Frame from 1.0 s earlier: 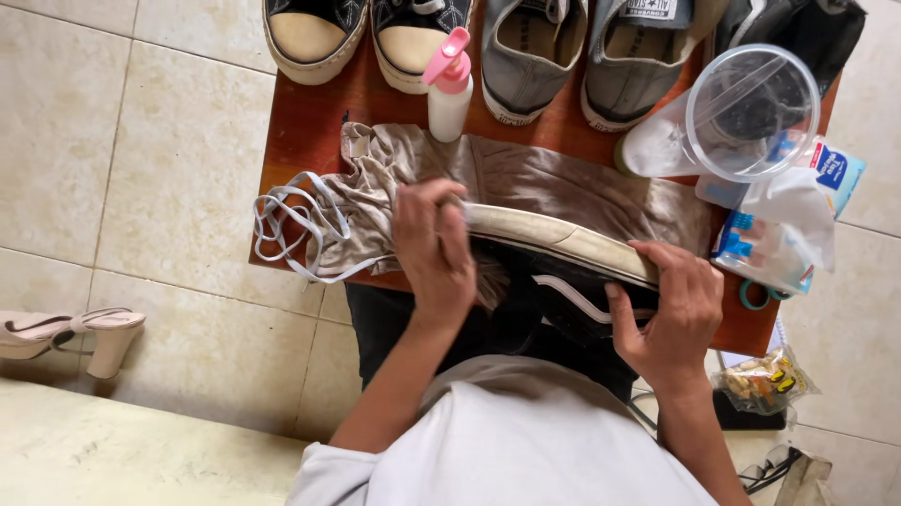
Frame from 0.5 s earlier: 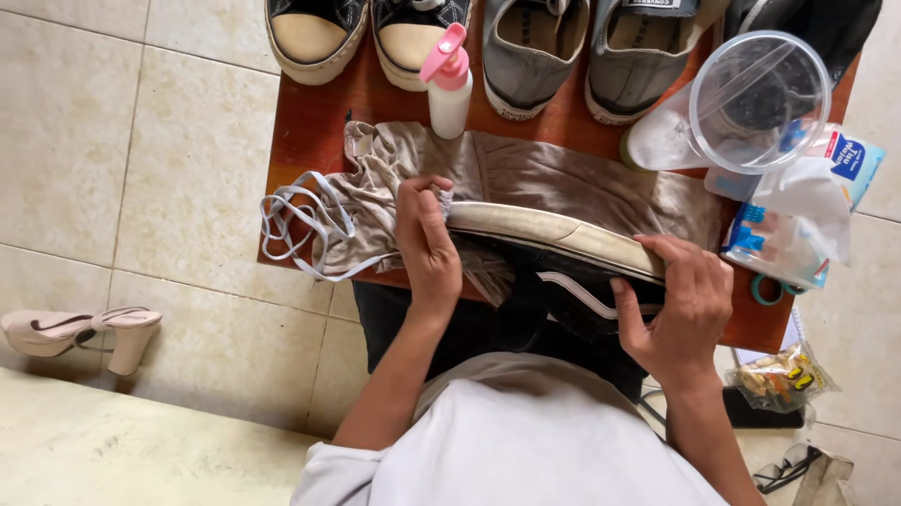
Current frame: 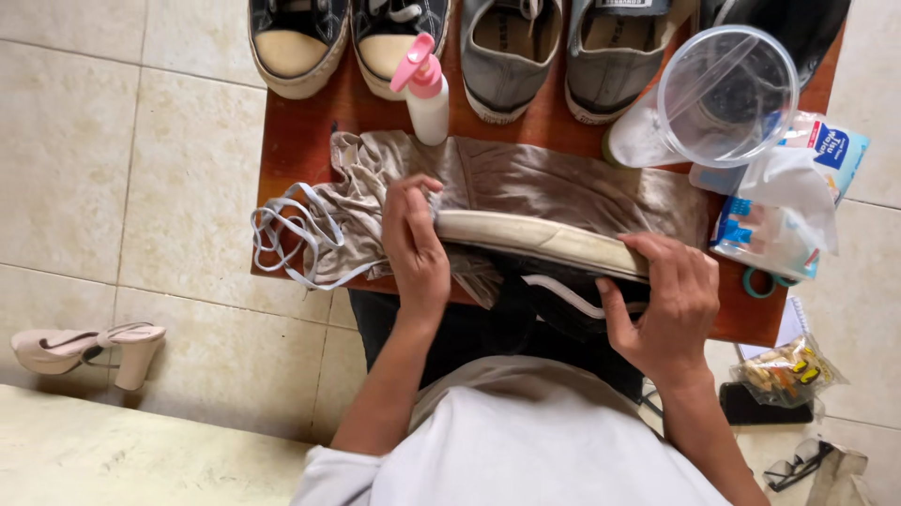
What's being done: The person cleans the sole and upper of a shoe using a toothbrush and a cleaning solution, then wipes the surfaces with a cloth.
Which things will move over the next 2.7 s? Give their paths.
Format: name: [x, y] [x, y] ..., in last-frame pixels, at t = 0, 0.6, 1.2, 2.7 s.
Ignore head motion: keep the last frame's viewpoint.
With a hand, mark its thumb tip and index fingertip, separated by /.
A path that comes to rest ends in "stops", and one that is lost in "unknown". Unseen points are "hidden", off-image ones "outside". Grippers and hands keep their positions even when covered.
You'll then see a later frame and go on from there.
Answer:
small white wipe: [434, 207] hidden hidden [462, 218]
left hand: [412, 199]/[443, 193] [515, 239]/[514, 220] [522, 234]/[515, 210] [447, 218]/[469, 204]

